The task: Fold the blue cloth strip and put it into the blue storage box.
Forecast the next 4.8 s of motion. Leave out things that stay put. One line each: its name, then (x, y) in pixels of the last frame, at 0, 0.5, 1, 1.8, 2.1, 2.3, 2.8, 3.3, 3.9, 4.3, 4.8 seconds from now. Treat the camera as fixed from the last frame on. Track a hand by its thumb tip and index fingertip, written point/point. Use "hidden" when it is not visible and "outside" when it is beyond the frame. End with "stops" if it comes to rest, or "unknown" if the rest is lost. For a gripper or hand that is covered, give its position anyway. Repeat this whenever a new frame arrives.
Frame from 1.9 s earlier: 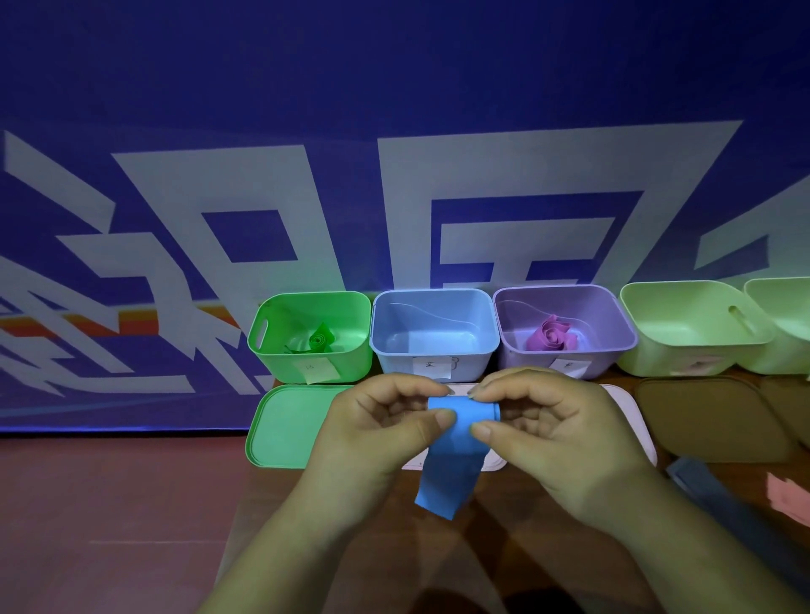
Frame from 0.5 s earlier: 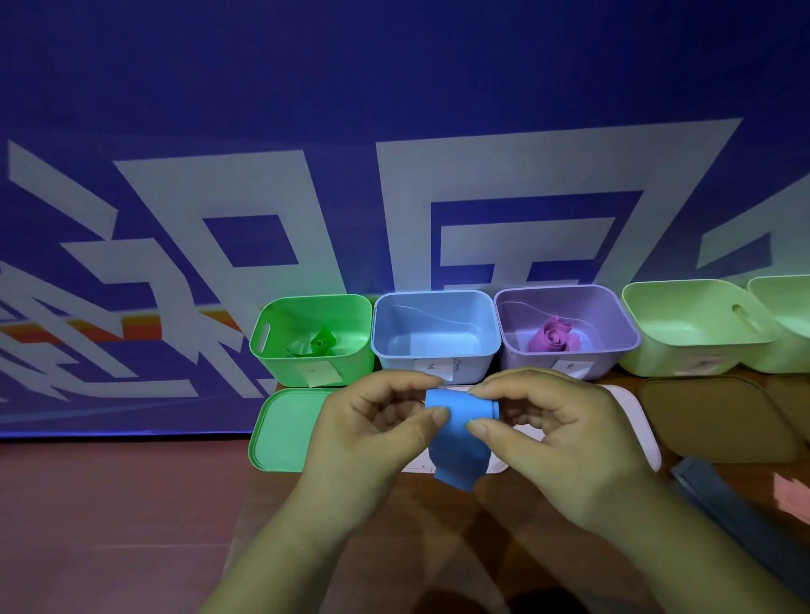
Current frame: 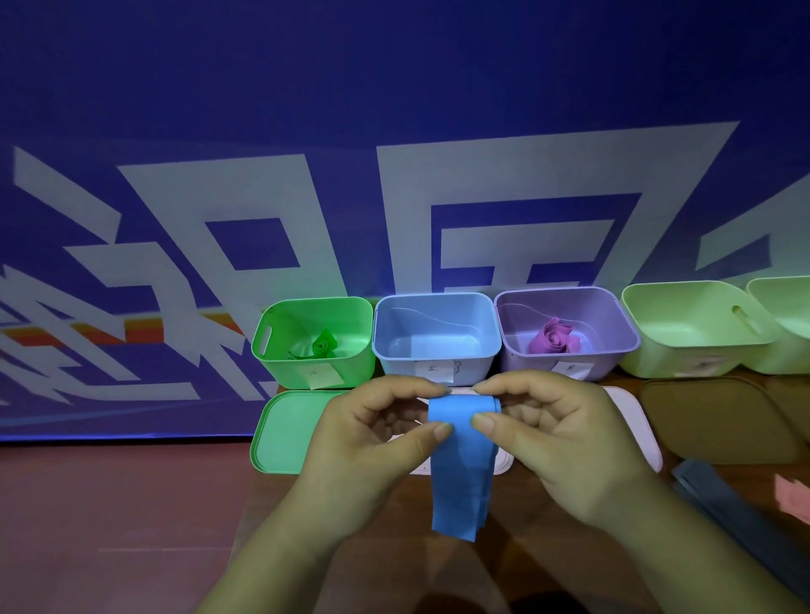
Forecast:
left hand: (448, 427)/(444, 386) (436, 424)/(440, 388) (442, 434)/(444, 388) (457, 432)/(447, 384) (441, 425)/(443, 381) (456, 437)/(445, 393) (444, 443)/(442, 396) (439, 432)/(443, 397) (445, 452)/(441, 398) (441, 442)/(435, 395) (442, 443)/(438, 389)
right hand: (476, 423)/(476, 387) (474, 436)/(470, 388) (475, 442)/(475, 397) (467, 435)/(471, 391) (468, 437)/(469, 395) (472, 430)/(470, 392) (479, 428)/(468, 394) (479, 445)/(472, 396) (478, 427)/(470, 394) (468, 457)/(468, 391) (468, 444)/(474, 394)

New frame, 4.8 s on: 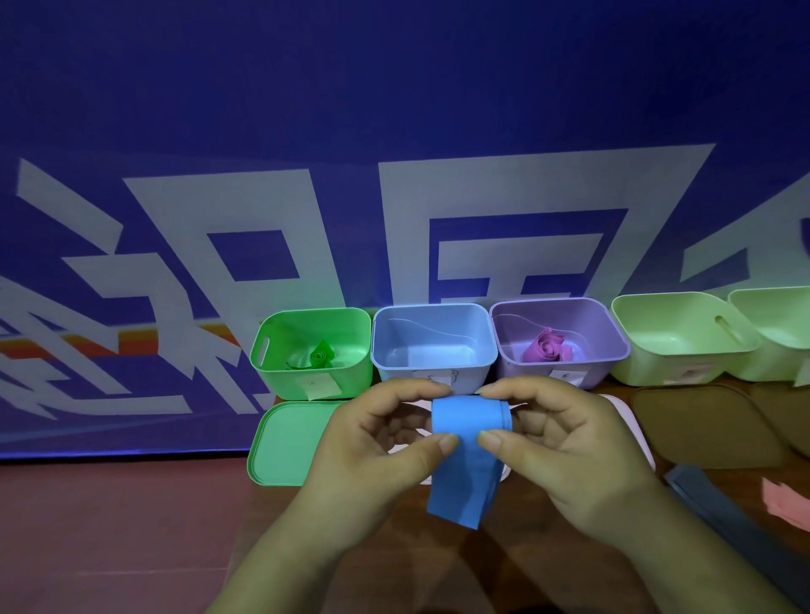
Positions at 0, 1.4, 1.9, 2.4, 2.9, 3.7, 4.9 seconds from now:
left hand: (453, 442)/(447, 391) (459, 440)/(451, 386) (461, 443)/(455, 390) (455, 434)/(449, 383) (452, 423)/(447, 372) (457, 435)/(451, 383) (465, 431)/(452, 371)
right hand: (478, 443)/(481, 395) (481, 438)/(483, 394) (485, 427)/(481, 390) (478, 441)/(474, 387) (479, 442)/(478, 389) (494, 424)/(478, 382) (478, 408)/(483, 375)

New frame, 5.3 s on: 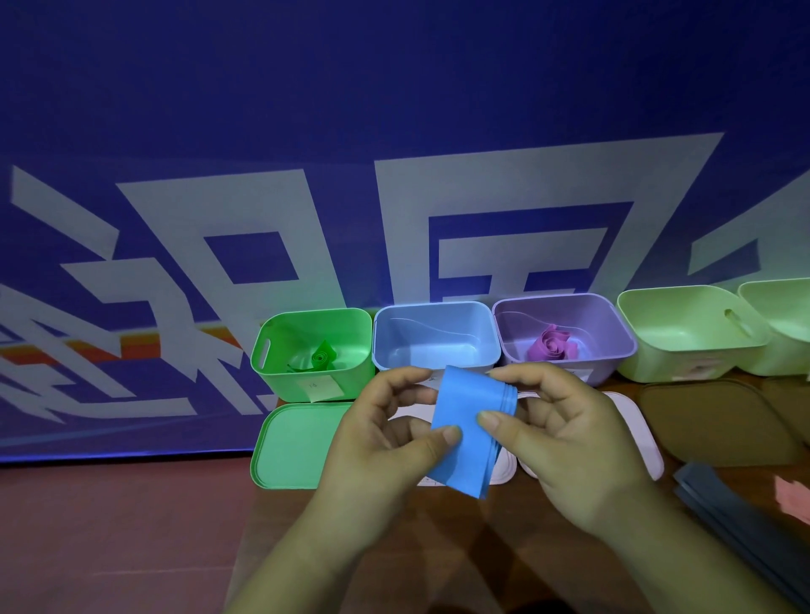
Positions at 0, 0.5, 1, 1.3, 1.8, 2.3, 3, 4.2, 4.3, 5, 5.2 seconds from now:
blue cloth strip: (470, 430) (468, 430) (466, 438) (468, 451) (466, 446) (471, 435) (470, 425) (464, 341) (459, 329) (442, 359) (444, 360)
left hand: (454, 436)/(440, 379) (460, 427)/(439, 368) (452, 424)/(439, 360) (457, 431)/(452, 383) (459, 426)/(450, 386) (466, 443)/(453, 379) (463, 429)/(452, 386) (459, 337)/(452, 318) (451, 327)/(448, 307) (439, 362)/(440, 361) (445, 363)/(450, 351)
right hand: (488, 426)/(490, 379) (479, 424)/(490, 381) (479, 424)/(486, 384) (482, 420)/(482, 386) (470, 437)/(476, 384) (488, 437)/(481, 390) (482, 437)/(478, 396) (472, 345)/(473, 325) (467, 336)/(469, 318) (477, 361)/(486, 344) (477, 360)/(485, 345)

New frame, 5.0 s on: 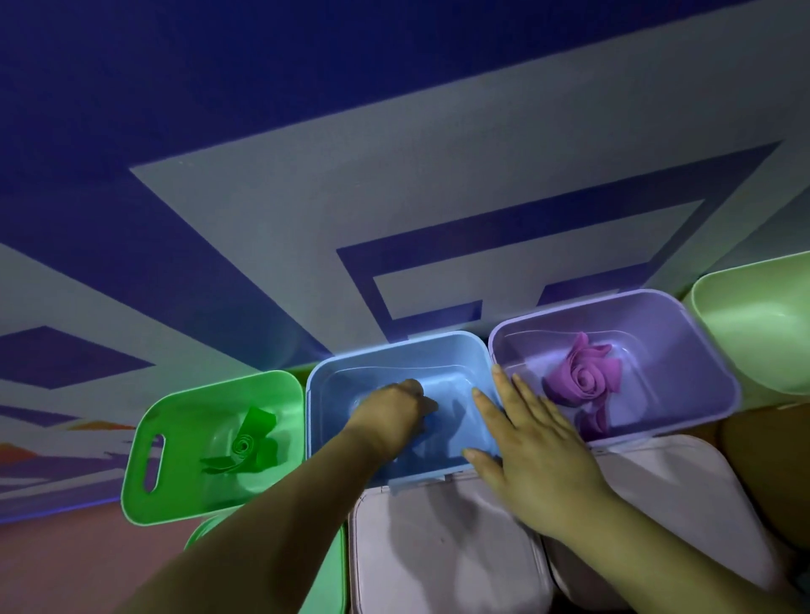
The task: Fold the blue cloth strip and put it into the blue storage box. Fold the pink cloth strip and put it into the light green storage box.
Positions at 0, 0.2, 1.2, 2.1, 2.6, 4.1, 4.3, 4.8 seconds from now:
left hand: (419, 427)/(421, 418) (427, 430)/(432, 402) outside outside outside outside outside outside
right hand: (473, 455)/(484, 404) (474, 454)/(484, 407) outside outside outside outside outside outside

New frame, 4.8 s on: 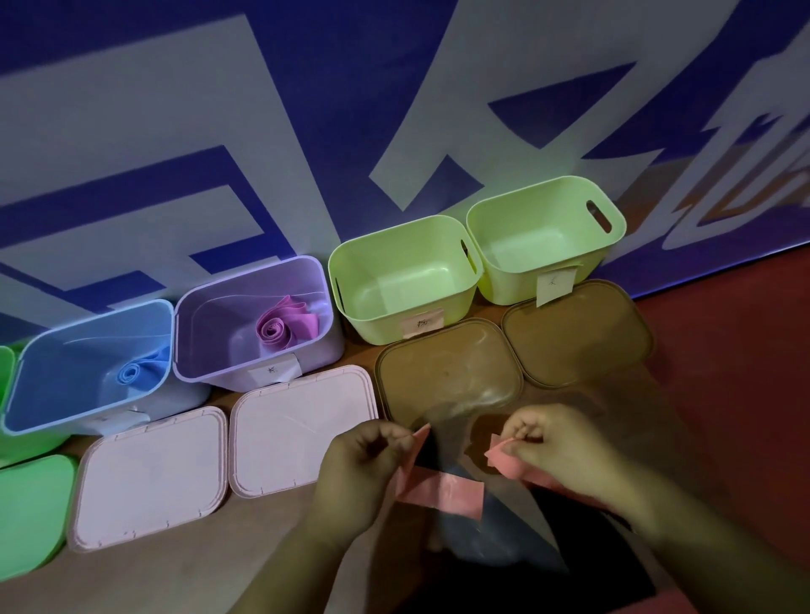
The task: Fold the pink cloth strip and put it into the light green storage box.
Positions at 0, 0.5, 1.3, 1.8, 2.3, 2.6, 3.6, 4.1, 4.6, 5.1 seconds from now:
pink cloth strip: (420, 482) (401, 450) (342, 442) (354, 444) (364, 436) (397, 463) (395, 443) (387, 459) (339, 483) outside
pink cloth strip: (519, 465) (425, 533) outside (329, 596) (351, 541) (388, 492) (388, 446) (382, 466) (327, 503) outside
pink cloth strip: hidden (499, 526) (499, 526) (499, 526) (499, 526) (499, 526) (508, 462) (506, 465) (455, 476) outside
left hand: (406, 439)/(413, 448) (389, 451)/(391, 460) (289, 511)/(318, 478) (307, 491)/(328, 483) (334, 490)/(359, 459) (362, 457)/(357, 422) (386, 432)/(387, 430) (370, 450)/(374, 444) (308, 455)/(311, 452) outside
right hand: (508, 452)/(505, 448) (431, 517)/(433, 514) (303, 528)/(308, 532) (327, 536)/(324, 529) (367, 473)/(368, 463) (382, 451)/(402, 436) (494, 448)/(494, 447) (501, 450)/(492, 457) (451, 454)/(448, 454) outside

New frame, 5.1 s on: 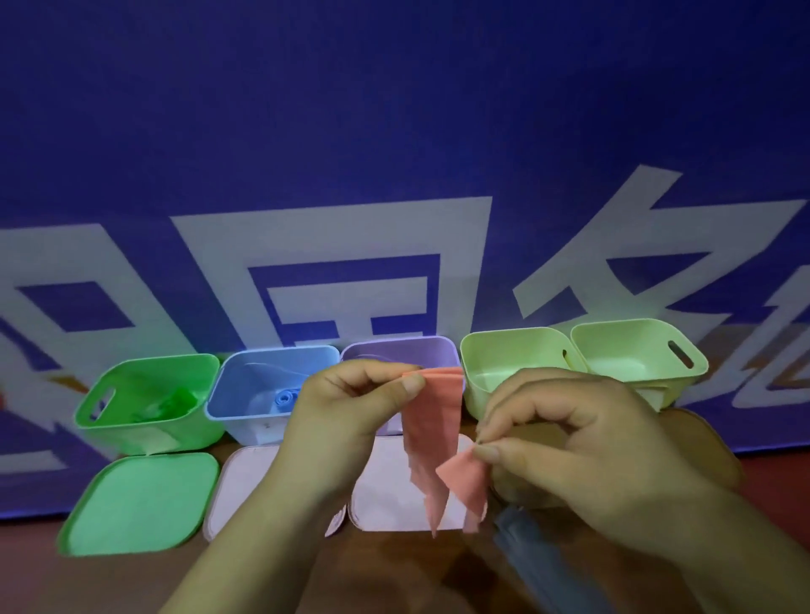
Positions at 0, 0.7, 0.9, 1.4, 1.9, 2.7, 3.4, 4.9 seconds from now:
pink cloth strip: (432, 433) (217, 414) (167, 421) (168, 434) (124, 558) (268, 505) (300, 477) (261, 499)
pink cloth strip: (432, 439) hidden hidden hidden (124, 558) (268, 505) (300, 477) (261, 499)
pink cloth strip: (467, 481) (84, 522) (54, 536) (57, 545) (43, 583) (219, 528) (270, 488) (223, 509)
left hand: (422, 382)/(426, 373) (179, 425)/(218, 415) (149, 442)/(179, 430) (137, 455)/(185, 441) (151, 468)/(183, 445) (266, 430)/(265, 417) (304, 427)/(303, 396) (283, 408)/(271, 412)
right hand: (480, 452)/(482, 450) (175, 452)/(182, 452) (146, 457)/(146, 448) (160, 456)/(160, 448) (179, 464)/(168, 456) (295, 416)/(293, 404) (325, 414)/(318, 418) (305, 408)/(295, 402)

